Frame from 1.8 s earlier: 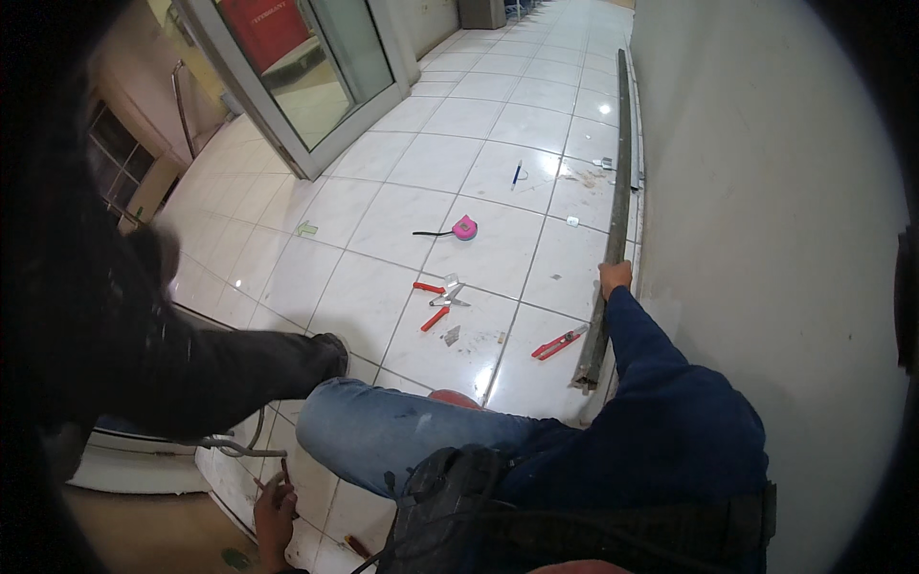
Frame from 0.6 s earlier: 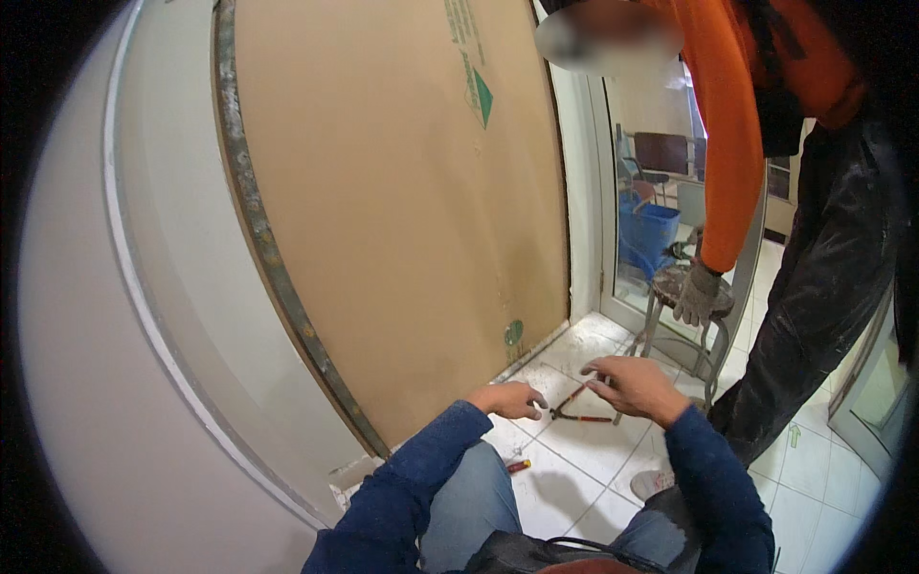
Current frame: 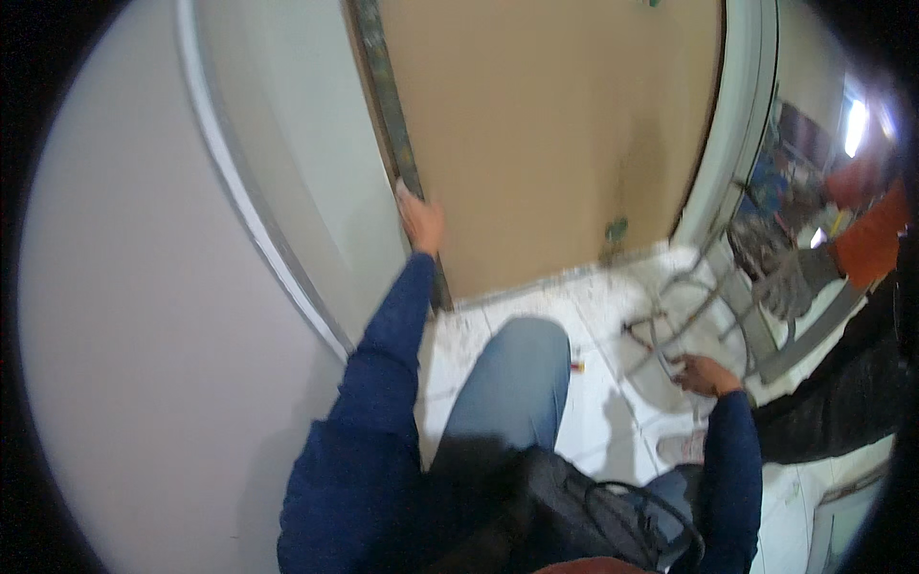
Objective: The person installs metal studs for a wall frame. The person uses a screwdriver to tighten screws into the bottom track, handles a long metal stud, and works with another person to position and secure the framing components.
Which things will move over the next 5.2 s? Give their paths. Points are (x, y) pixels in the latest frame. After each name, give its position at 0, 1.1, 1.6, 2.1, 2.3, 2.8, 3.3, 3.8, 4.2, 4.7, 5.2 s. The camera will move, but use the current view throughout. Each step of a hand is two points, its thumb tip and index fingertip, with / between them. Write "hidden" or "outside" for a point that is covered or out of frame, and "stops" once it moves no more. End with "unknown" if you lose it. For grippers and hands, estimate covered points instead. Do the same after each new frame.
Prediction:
red and yellow screwdriver: (577, 367) (564, 373) (548, 380) (531, 387) (522, 341) (510, 272) (495, 261) (496, 261) (481, 246) (484, 249) (489, 252)
left hand: (432, 194)/(399, 180) (546, 378)/(552, 359) (508, 381)/(512, 366) (494, 381)/(499, 371) (499, 342)/(502, 336) (452, 240)/(447, 244) (447, 248)/(429, 260) (442, 250)/(431, 265) (435, 251)/(428, 265) (441, 256)/(434, 264) (465, 269)/(463, 284)
right hand: (672, 382)/(675, 366) (668, 427)/(671, 418) (647, 406)/(645, 394) (589, 408)/(584, 389) (544, 365)/(546, 338) (518, 271)/(520, 275) (507, 258)/(504, 271) (506, 260)/(506, 264) (490, 235)/(482, 247) (482, 251)/(481, 257) (490, 244)/(484, 251)

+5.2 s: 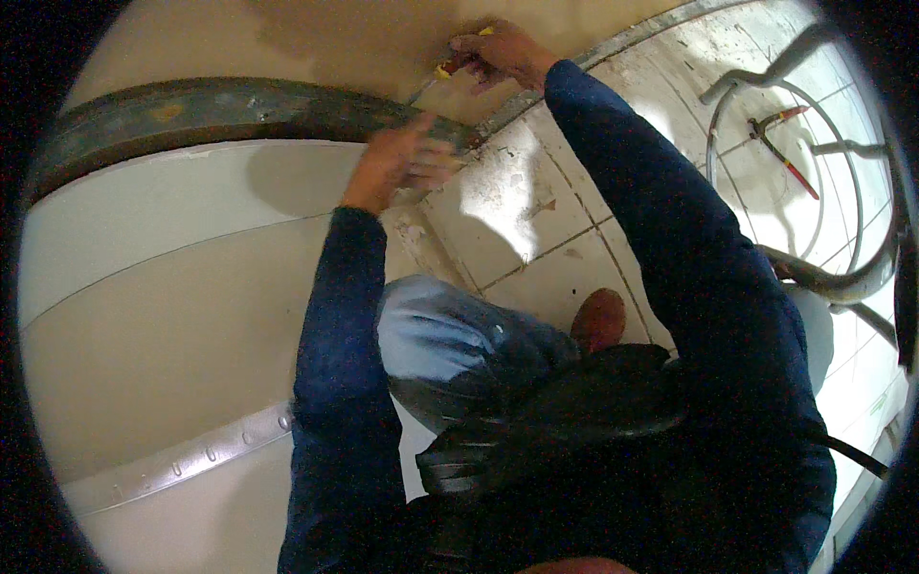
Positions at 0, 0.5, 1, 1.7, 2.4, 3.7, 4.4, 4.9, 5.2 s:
red and yellow screwdriver: (449, 66) (458, 55) (445, 70) (433, 70) (523, 130) hidden (534, 137) (516, 159) (491, 186)
left hand: (427, 110)/(441, 124) (443, 62)/(470, 59) (439, 68)/(462, 65) (423, 72)/(453, 70) (511, 115)/(532, 129) (444, 57)/(430, 49) (422, 119)/(409, 112) (418, 128)/(411, 111) (399, 99)/(409, 112)
right hand: (449, 42)/(448, 55) outside outside (448, 65)/(468, 68) (538, 127)/(549, 133) (428, 92)/(432, 81) (535, 123)/(541, 129) (531, 162)/(527, 150) (504, 186)/(509, 175)

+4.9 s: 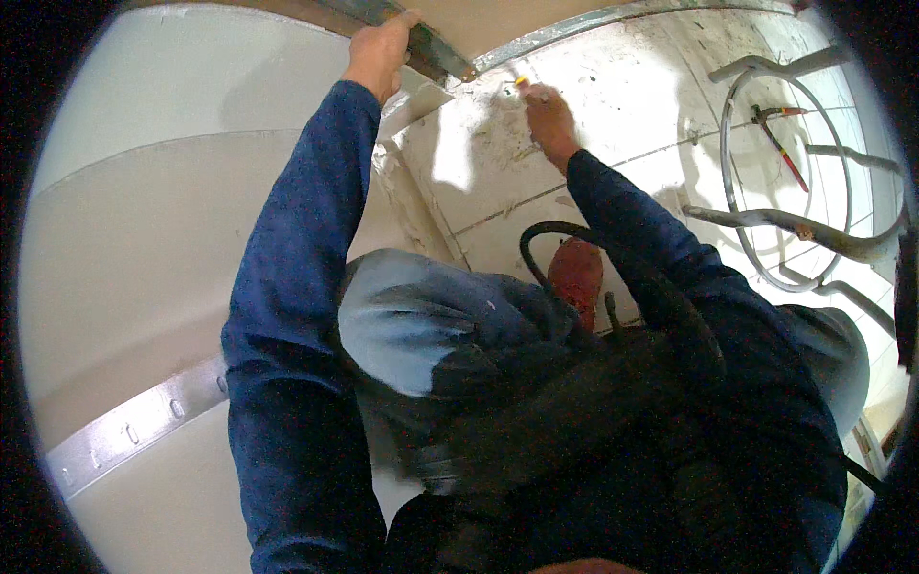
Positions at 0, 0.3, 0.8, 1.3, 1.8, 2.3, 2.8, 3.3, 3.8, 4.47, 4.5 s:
red and yellow screwdriver: (524, 86) (489, 113) (522, 146) (522, 146) (522, 146) (522, 146) (522, 146) (529, 155) (500, 248) stops
red-handled pincers: (777, 133) (777, 133) (777, 133) (777, 133) (800, 150) (718, 126) (632, 131) (575, 96) (535, 80) (682, 12) (700, 23)
left hand: (421, 38)/(415, 23) (406, 6)/(411, 25) (410, 21)/(399, 33) (428, 14)/(417, 31) (421, 14)/(415, 38) (414, 14)/(402, 35) (424, 39)/(419, 61) (496, 167)/(513, 151) outside outside outside
right hand: (532, 98)/(528, 87) (496, 120)/(502, 111) (588, 114)/(593, 104) (697, 93)/(717, 95) (713, 99)/(724, 106) (657, 100)/(682, 106) (617, 145)/(633, 109) (569, 71)/(559, 79) (497, 90)/(492, 111) (641, 6)/(629, 21) (619, 17)/(606, 33)

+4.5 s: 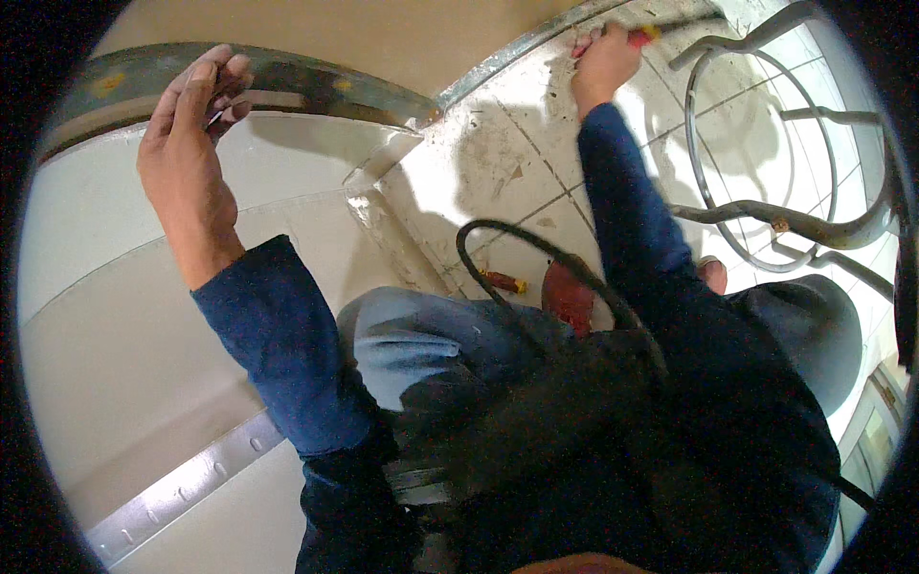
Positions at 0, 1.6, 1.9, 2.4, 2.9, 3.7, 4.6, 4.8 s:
red-handled pincers: (646, 34) (656, 57) (478, 108) (432, 115) (437, 138) (614, 75) (462, 173) (479, 154)
left hand: (215, 63)/(233, 51) (120, 96)/(152, 69) (130, 141)/(148, 104) (117, 176)/(126, 144) (125, 151)/(133, 121) (145, 125)/(159, 91) (484, 136)/(459, 142) (503, 132)/(489, 150)
right hand: (573, 36)/(563, 56) (595, 51)/(593, 63) (487, 125)/(502, 132) (439, 145)/(460, 140) (439, 169)/(455, 161) (521, 95)/(533, 97) (460, 186)/(462, 191) (476, 174)/(474, 175)

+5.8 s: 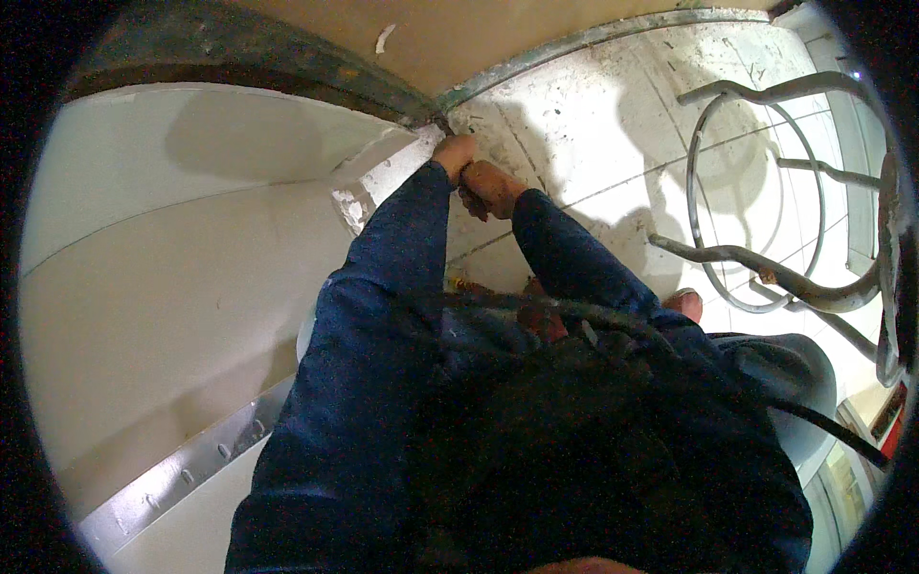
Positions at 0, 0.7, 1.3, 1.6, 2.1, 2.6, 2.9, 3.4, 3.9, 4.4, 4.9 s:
red-handled pincers: (459, 158) (468, 169) (541, 170) (504, 183) hidden hidden hidden (595, 85) (571, 51) (538, 126) hidden
long paint-stained metal stud: (266, 43) (206, 52) hidden hidden hidden hidden hidden hidden hidden hidden hidden
left hand: (472, 161)/(467, 160) (395, 131)/(382, 147) unknown
right hand: (457, 190)/(464, 201) (463, 191)/(478, 200) (527, 182)/(540, 197) (491, 144)/(511, 156) (545, 125)/(565, 135) (592, 119)/(606, 127) (608, 116)/(617, 124) (629, 106)/(632, 112) (614, 89)/(615, 91) (577, 116)/(575, 115) unknown

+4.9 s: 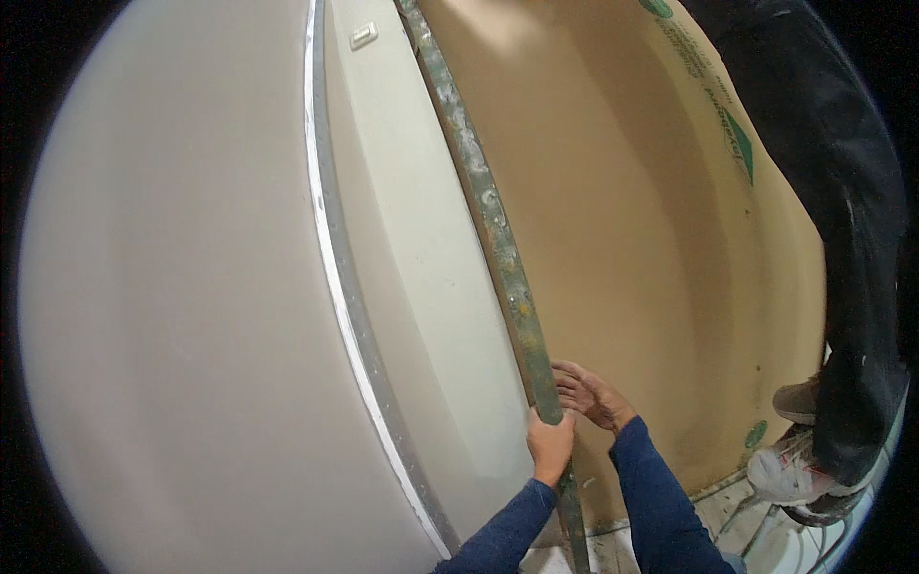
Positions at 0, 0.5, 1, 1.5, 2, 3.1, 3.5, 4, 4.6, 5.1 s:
long paint-stained metal stud: (507, 258) (507, 239) (502, 243) (512, 228) (506, 220) (554, 230) (579, 235) (512, 250) (543, 406) (520, 447)
left hand: (570, 410)/(553, 407) (570, 423)/(555, 418) (562, 418)/(554, 411) (577, 424)/(588, 421) (563, 420)/(553, 414) (634, 449)/(629, 453) (669, 463)/(663, 458) (564, 410)/(553, 411) (555, 400)/(548, 398) (515, 403)/(519, 403)
right hand: (582, 374)/(556, 367) (532, 362)/(530, 366) (525, 360)/(531, 369) (537, 376)/(548, 367) (532, 369)/(537, 377) (569, 392)/(578, 391) (594, 406)/(602, 404) (521, 372)/(531, 373) (569, 386)/(576, 382) (586, 548)/(592, 542)

